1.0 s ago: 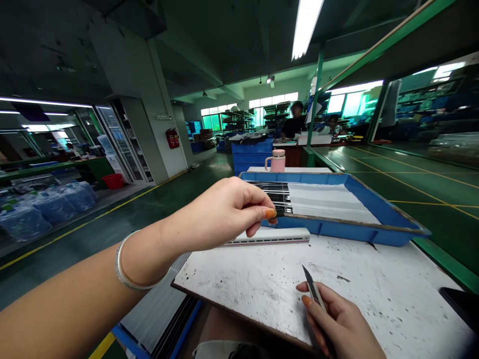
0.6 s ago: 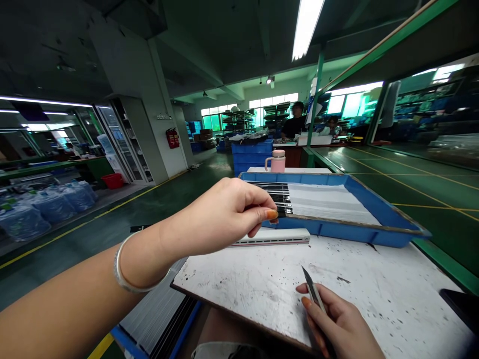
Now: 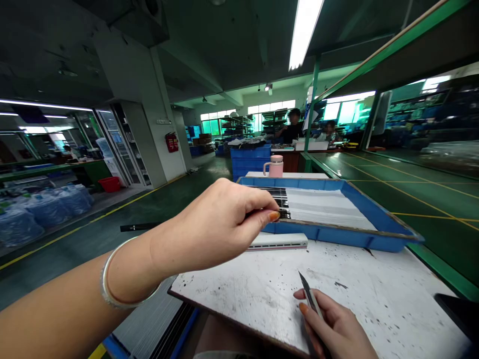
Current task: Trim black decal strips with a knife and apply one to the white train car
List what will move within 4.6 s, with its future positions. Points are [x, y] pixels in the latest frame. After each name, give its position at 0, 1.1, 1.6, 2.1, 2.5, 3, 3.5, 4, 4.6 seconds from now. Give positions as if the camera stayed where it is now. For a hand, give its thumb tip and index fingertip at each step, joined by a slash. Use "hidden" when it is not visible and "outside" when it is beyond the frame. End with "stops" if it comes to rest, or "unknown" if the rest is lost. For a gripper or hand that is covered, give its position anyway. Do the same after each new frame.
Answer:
utility knife: [311, 301] hidden hidden hidden [307, 349] outside outside outside outside
black decal strip: [150, 225] [173, 182] [176, 182] [178, 192] [271, 343] [268, 347] [270, 341] stops
left hand: [271, 214]/[278, 226] [265, 191]/[260, 195] [265, 193]/[260, 200] [270, 202]/[265, 208] [283, 351]/outside [274, 345]/outside [274, 340]/outside stops

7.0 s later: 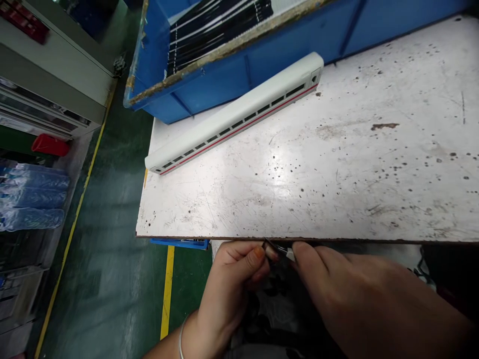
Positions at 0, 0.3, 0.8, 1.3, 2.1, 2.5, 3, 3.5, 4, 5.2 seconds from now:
utility knife: [290, 254] [298, 252] [283, 255] [282, 257] [282, 257] [284, 256] [283, 255] [296, 254] [294, 275] hidden
black decal strip: [264, 245] [254, 249] [257, 246] [258, 245] [258, 246] [257, 246] [257, 246] [257, 246] [267, 281] hidden
left hand: [265, 244]/[276, 265] [253, 242]/[270, 263] [260, 245]/[264, 275] [265, 244]/[270, 270] [263, 243]/[271, 265] [263, 243]/[273, 264] [262, 243]/[271, 263] [262, 246]/[272, 261] [275, 283]/[286, 297] unknown
right hand: [320, 283]/[306, 281] [304, 295]/[305, 285] [305, 290]/[290, 285] [304, 285]/[291, 281] [314, 285]/[299, 285] [314, 283]/[297, 281] [311, 282]/[300, 281] [306, 270]/[285, 258] [300, 285]/[298, 309] unknown

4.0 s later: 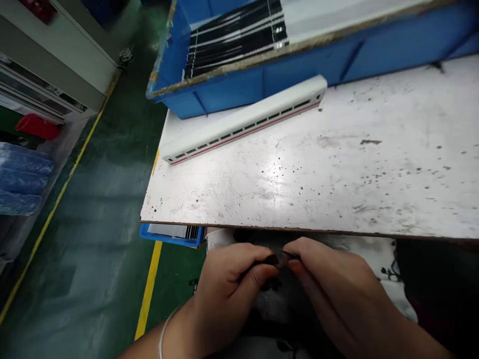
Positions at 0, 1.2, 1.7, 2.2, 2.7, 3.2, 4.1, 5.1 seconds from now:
utility knife: [292, 256] hidden hidden hidden hidden hidden outside [363, 303]
black decal strip: [268, 261] [329, 319] [336, 328] [347, 338] [349, 333] [349, 338] [339, 335] hidden
left hand: [275, 263]/[284, 275] [329, 346]/[348, 330] [324, 343]/outside [332, 345]/outside unknown
right hand: [297, 264]/[294, 283] [364, 334]/[337, 345] outside outside [372, 313]/[366, 344] outside unknown

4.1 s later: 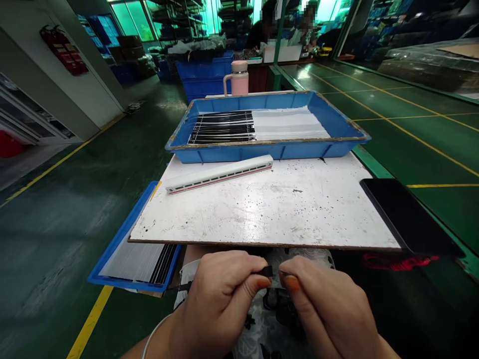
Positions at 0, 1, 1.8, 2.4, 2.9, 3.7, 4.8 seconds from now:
utility knife: [286, 273] [275, 255] [260, 250] [262, 270] [264, 239] [260, 235] [269, 234]
black decal strip: [265, 271] [249, 260] [256, 279] [250, 268] [247, 269] [206, 311] [131, 265]
left hand: [262, 273]/[271, 283] [260, 263]/[267, 283] [266, 281]/[269, 298] [256, 270]/[261, 286] [260, 274]/[261, 295] [226, 241]/[226, 267] [238, 239]/[245, 231]
right hand: [291, 281]/[287, 300] [280, 265]/[278, 285] [268, 260]/[273, 284] [276, 283]/[277, 314] [268, 245]/[276, 267] [262, 246]/[274, 268] [269, 242]/[270, 259]

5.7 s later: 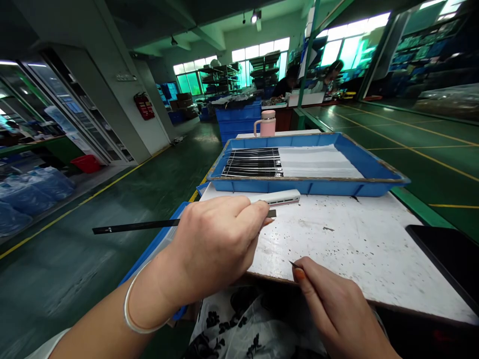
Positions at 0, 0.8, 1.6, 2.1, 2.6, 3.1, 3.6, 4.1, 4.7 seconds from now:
utility knife: [295, 264] [293, 264] [292, 263] [292, 249] [297, 261] [305, 306] [290, 290] [285, 293] [280, 287]
black decal strip: [172, 223] [172, 225] [278, 257] [282, 272] [274, 260] [268, 281] [265, 281] stops
left hand: [260, 220]/[262, 214] [264, 220]/[270, 215] [276, 259]/[291, 268] [281, 267]/[291, 284] [274, 258]/[283, 272] [272, 282]/[273, 297] [269, 281]/[263, 303] [266, 281]/[260, 301] [264, 281]/[259, 300]
right hand: [296, 274]/[304, 296] [295, 272]/[303, 294] [299, 275]/[303, 301] [301, 262]/[293, 279] [300, 267]/[281, 251] [302, 308]/[303, 327] [286, 292]/[302, 317] [281, 296]/[295, 317] [274, 285]/[290, 313]

